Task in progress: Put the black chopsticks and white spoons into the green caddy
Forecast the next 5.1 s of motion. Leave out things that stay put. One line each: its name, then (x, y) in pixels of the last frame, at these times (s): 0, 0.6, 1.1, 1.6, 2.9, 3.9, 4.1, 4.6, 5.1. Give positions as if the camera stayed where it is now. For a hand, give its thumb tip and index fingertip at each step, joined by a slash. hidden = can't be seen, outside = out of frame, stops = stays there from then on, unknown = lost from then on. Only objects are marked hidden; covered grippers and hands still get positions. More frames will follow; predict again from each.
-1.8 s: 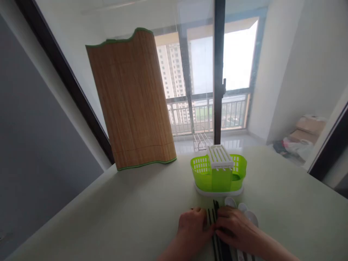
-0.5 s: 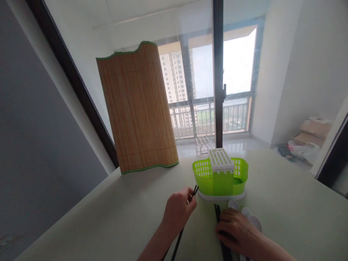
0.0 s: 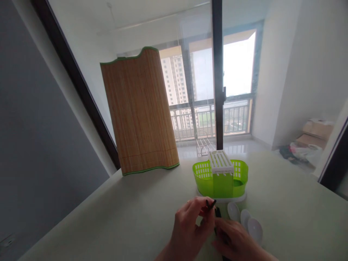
pair of black chopsticks: (209, 207) (212, 220) (211, 223) (213, 223) (206, 162) stops
pair of black chopsticks: hidden hidden hidden hidden hidden (214, 234) (204, 235) (174, 227) (202, 205)
left hand: (209, 209)/(213, 207) (213, 205)/(211, 206) (215, 210)/(212, 207) (214, 224)/(220, 222) (205, 160)/(207, 160) (212, 231)/(209, 229) (203, 227)/(201, 225) (187, 211)/(191, 211) (200, 196)/(201, 192)
right hand: (215, 243)/(207, 226) (212, 242)/(211, 236) (212, 245)/(211, 245) (214, 244)/(215, 248) (213, 233)/(217, 234) (221, 240)/(220, 244) (220, 239)/(223, 243) (222, 235)/(224, 239) (219, 244)/(210, 215)

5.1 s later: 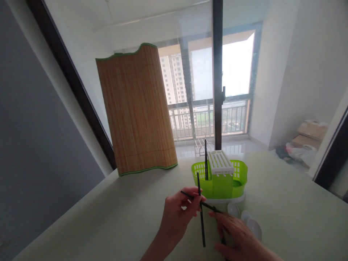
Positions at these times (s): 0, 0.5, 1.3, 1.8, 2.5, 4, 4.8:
pair of black chopsticks: (201, 206) (209, 216) (218, 223) (190, 149) (203, 162) stops
pair of black chopsticks: (222, 236) (222, 236) (222, 236) (222, 236) (222, 236) (202, 211) (209, 205)
left hand: (200, 197)/(200, 194) (212, 208)/(213, 206) (217, 228)/(226, 224) (190, 146)/(191, 142) (204, 155)/(205, 153) (194, 218)/(198, 217) (207, 204)/(210, 200)
right hand: (219, 246)/(209, 216) (212, 249)/(207, 219) (212, 244)/(211, 243) (215, 234)/(211, 238) (217, 232)/(214, 237) (218, 244)/(221, 250) (217, 235)/(210, 215)

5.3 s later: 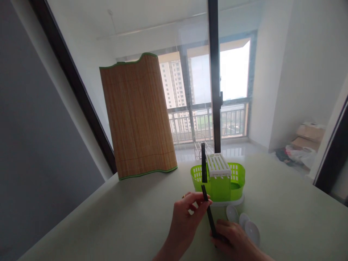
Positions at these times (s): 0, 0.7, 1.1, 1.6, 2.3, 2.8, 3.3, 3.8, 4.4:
pair of black chopsticks: (209, 212) (191, 166) (196, 159) (201, 164) stops
white spoon: (232, 215) (232, 215) (232, 215) (232, 215) (232, 215) (220, 219) (211, 214) (192, 172) (196, 167)
left hand: (208, 202)/(210, 201) (189, 162)/(189, 158) (195, 151)/(196, 150) (201, 158)/(202, 157) (209, 210)/(213, 207) (217, 214)/(216, 220) (204, 205)/(206, 204) (184, 169)/(183, 166) (194, 162)/(193, 163)
right hand: (213, 238)/(217, 244) (218, 241)/(211, 238) (217, 241)/(216, 244) (209, 242)/(217, 245) (214, 255)/(216, 257) (207, 257)/(213, 258) (212, 231)/(218, 239) (219, 228)/(211, 214) (220, 230)/(210, 219)

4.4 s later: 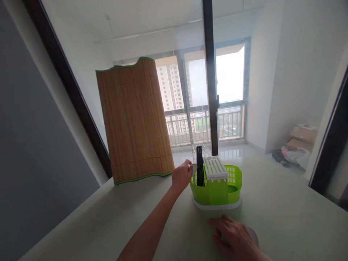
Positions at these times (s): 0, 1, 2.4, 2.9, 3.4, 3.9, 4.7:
white spoon: (241, 228) (241, 228) (189, 179) (194, 171) stops
white spoon: (252, 236) (252, 236) (252, 236) (252, 236) (252, 236) (227, 228) (211, 229)
left hand: (192, 166)/(191, 166) (205, 223)/(208, 220) (183, 176)/(179, 172) (191, 169)/(190, 165) (191, 182)/(189, 182) (211, 219)/(213, 224) (208, 223)/(205, 228)
right hand: (218, 236)/(208, 224) (231, 221)/(230, 219) (232, 212)/(227, 209) (234, 202)/(235, 207) (242, 222)/(239, 216) (230, 207)/(227, 207) (231, 238)/(224, 228)

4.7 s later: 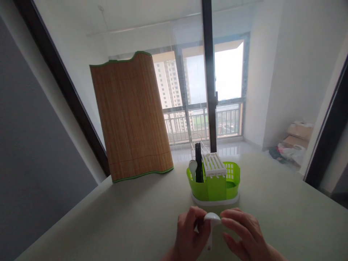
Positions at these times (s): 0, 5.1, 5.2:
left hand: (207, 218)/(204, 223) (223, 217)/(221, 220) (228, 197)/(231, 197)
right hand: (230, 232)/(223, 222) (232, 210)/(234, 215) (231, 210)/(233, 214)

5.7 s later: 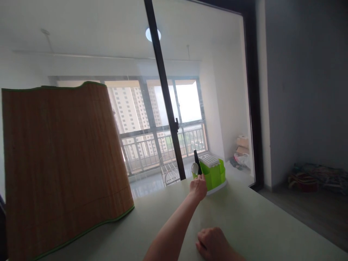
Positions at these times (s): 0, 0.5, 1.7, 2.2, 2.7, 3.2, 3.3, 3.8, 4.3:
green utensil caddy: (211, 176) (208, 187) (175, 242) stops
left hand: (204, 186)/(204, 176) (195, 189)/(196, 189) (153, 259)/outside (156, 224)/(149, 215) (151, 217)/(146, 218) outside outside outside outside
right hand: (200, 245)/(203, 246) (201, 242)/(205, 247) outside outside outside outside stops

